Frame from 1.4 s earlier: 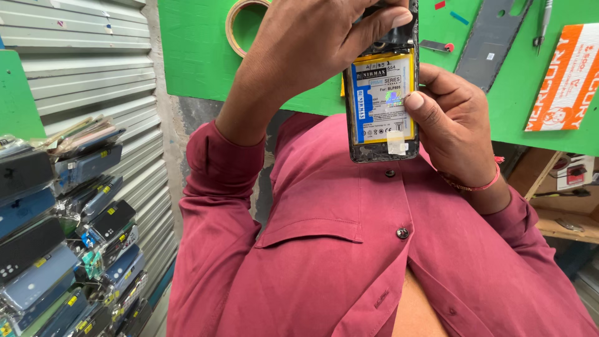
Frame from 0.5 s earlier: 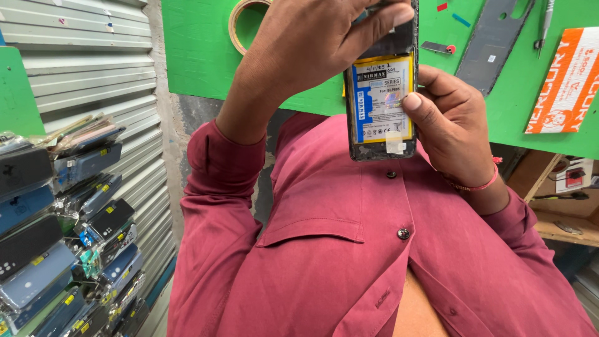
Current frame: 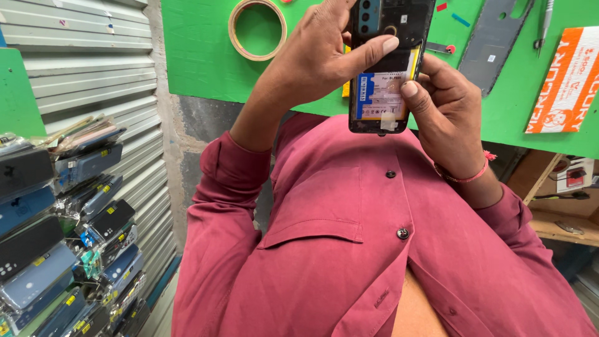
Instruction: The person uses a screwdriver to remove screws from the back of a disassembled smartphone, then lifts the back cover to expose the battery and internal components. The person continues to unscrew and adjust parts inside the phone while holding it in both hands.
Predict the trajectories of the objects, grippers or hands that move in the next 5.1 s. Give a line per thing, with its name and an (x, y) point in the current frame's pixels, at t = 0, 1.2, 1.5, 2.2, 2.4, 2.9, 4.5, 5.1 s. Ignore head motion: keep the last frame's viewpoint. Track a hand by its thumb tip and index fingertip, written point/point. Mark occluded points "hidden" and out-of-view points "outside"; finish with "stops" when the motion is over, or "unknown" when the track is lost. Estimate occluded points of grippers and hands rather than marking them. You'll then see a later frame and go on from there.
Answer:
opened smartphone with exposed battery: (387, 62) (385, 29) stops
silver precision screwdriver with red cap: (547, 19) (547, 19) (520, 10) outside outside outside outside outside
left hand: (393, 40)/outside (356, 77)/(356, 31) (367, 78)/(365, 31) (381, 61)/(389, 18) (381, 62)/(390, 17) (381, 63)/(391, 19) (380, 52)/(382, 14) (389, 21)/outside
right hand: (406, 83)/(402, 53) (388, 41)/(408, 17) (508, 0)/(527, 31) outside/(491, 1) outside (413, 1)/outside outside (445, 1)/outside

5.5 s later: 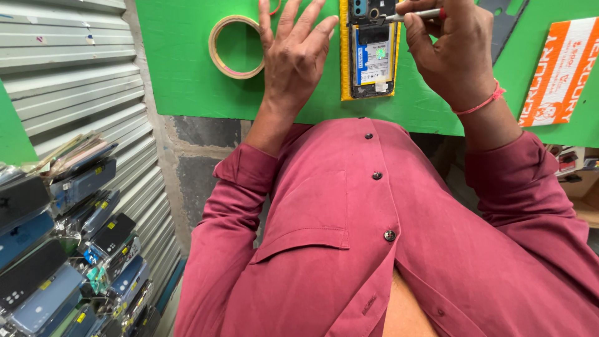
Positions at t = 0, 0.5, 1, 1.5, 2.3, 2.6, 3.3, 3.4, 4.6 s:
silver precision screwdriver with red cap: (416, 15) (400, 12) (400, 29) (404, 22) (409, 23) (418, 28) (401, 32) (397, 31) (393, 32)
left hand: (329, 32)/(331, 18) (349, 34)/outside (369, 63)/outside (373, 55)/outside (364, 43)/(362, 11) (366, 46)/(366, 18) (325, 28)/(325, 5) (327, 34)/outside (320, 25)/outside
right hand: (411, 14)/(420, 5) (384, 16)/(404, 14) (385, 44)/(397, 23) (387, 31)/(401, 8) (392, 29)/(400, 2) (413, 29)/(428, 1) (396, 32)/(402, 13) (385, 31)/(393, 17) (382, 32)/(381, 21)

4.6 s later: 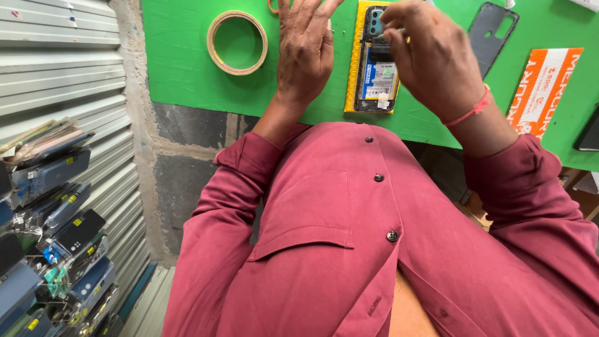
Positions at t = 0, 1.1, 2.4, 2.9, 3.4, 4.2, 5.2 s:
silver precision screwdriver with red cap: (402, 32) (412, 28) (386, 14) (396, 5) (397, 7) (400, 9) (408, 0)
left hand: (327, 23)/outside (342, 31)/(350, 11) (372, 62)/(349, 4) (374, 67)/(352, 1) (374, 67)/(352, 2) (361, 45)/(354, 8) (334, 30)/(331, 22)
right hand: (391, 32)/(392, 20) (403, 28)/(406, 10) (374, 19)/(383, 15) (386, 15)/(388, 10) unknown

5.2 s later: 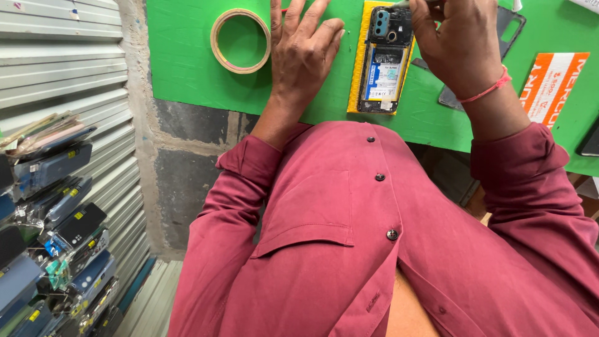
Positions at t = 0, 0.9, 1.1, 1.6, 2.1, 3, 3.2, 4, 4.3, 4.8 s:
silver precision screwdriver with red cap: (416, 2) outside outside outside outside (434, 10) (424, 12) (428, 3) (428, 7) (418, 17)
left hand: (340, 30)/(337, 22) (378, 56)/(364, 8) (378, 56)/(365, 9) (377, 55)/(364, 7) (367, 35)/outside (340, 25)/(340, 7) (356, 34)/(345, 1) (377, 60)/(358, 1) stops
right hand: (413, 1)/(428, 11) (409, 1)/outside (404, 1)/(413, 1) (408, 4)/outside outside (429, 11)/(437, 1) (407, 14)/(424, 6) (414, 9)/(426, 1) (409, 13)/outside (412, 14)/outside

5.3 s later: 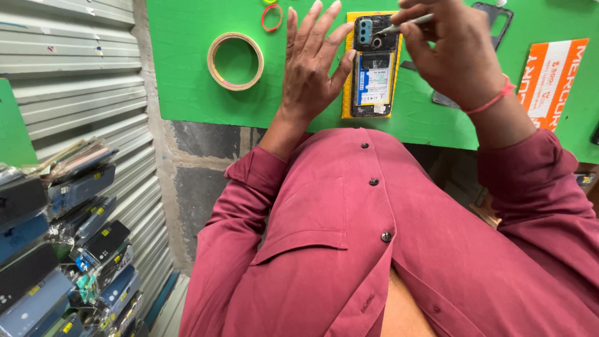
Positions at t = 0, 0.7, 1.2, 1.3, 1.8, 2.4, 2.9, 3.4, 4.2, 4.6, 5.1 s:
silver precision screwdriver with red cap: (412, 22) (437, 15) (427, 9) (426, 8) (421, 2) outside outside (413, 2) (403, 7) (405, 8) (408, 9)
left hand: (354, 50)/(349, 23) (319, 48)/(321, 26) (358, 75)/(342, 28) (360, 78)/(344, 30) (361, 81)/(350, 34) (361, 80)/(350, 34) (361, 81)/(351, 35) (360, 81)/(349, 34) (361, 79)/(350, 32) (358, 65)/(349, 25) (369, 40)/(367, 3)
right hand: (406, 23)/(410, 4) (438, 14)/(448, 14) (423, 13)/(429, 9) (418, 12)/(426, 7) (405, 20)/(398, 16) (404, 8)/(422, 3) (401, 12)/(395, 12) (403, 9)/(414, 6) (415, 5)/(418, 5) (408, 9)/(415, 7) (418, 8)/(427, 22)

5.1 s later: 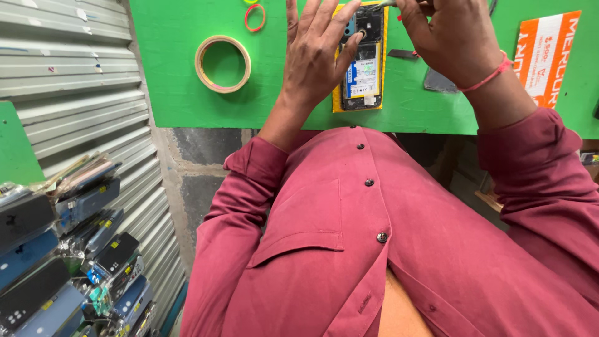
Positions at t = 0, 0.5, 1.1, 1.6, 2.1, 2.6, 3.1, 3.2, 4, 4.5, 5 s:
opened smartphone with exposed battery: (362, 58) (362, 58) (362, 58) (362, 58) (362, 37) (362, 31) stops
silver precision screwdriver with red cap: (393, 3) (400, 3) (416, 25) (424, 61) (423, 68) (423, 61) (421, 57) (421, 55) (414, 52) stops
yellow padded sleeve: (359, 57) (359, 57) (359, 57) (359, 57) (358, 38) (359, 33) stops
left hand: (358, 36)/outside (349, 42)/(344, 9) (315, 39)/(316, 27) (342, 108)/(342, 74) (347, 90)/(349, 57) (348, 83)/(350, 47) stops
right hand: (403, 1)/(414, 15) outside/(416, 9) (416, 22)/(423, 13) (424, 56)/(435, 44) (420, 64)/(431, 54) (419, 57)/(430, 48) (408, 50)/(423, 46) (405, 49)/(419, 45) (395, 59)/(404, 47) (400, 73)/(404, 56) (401, 58)/(409, 39)

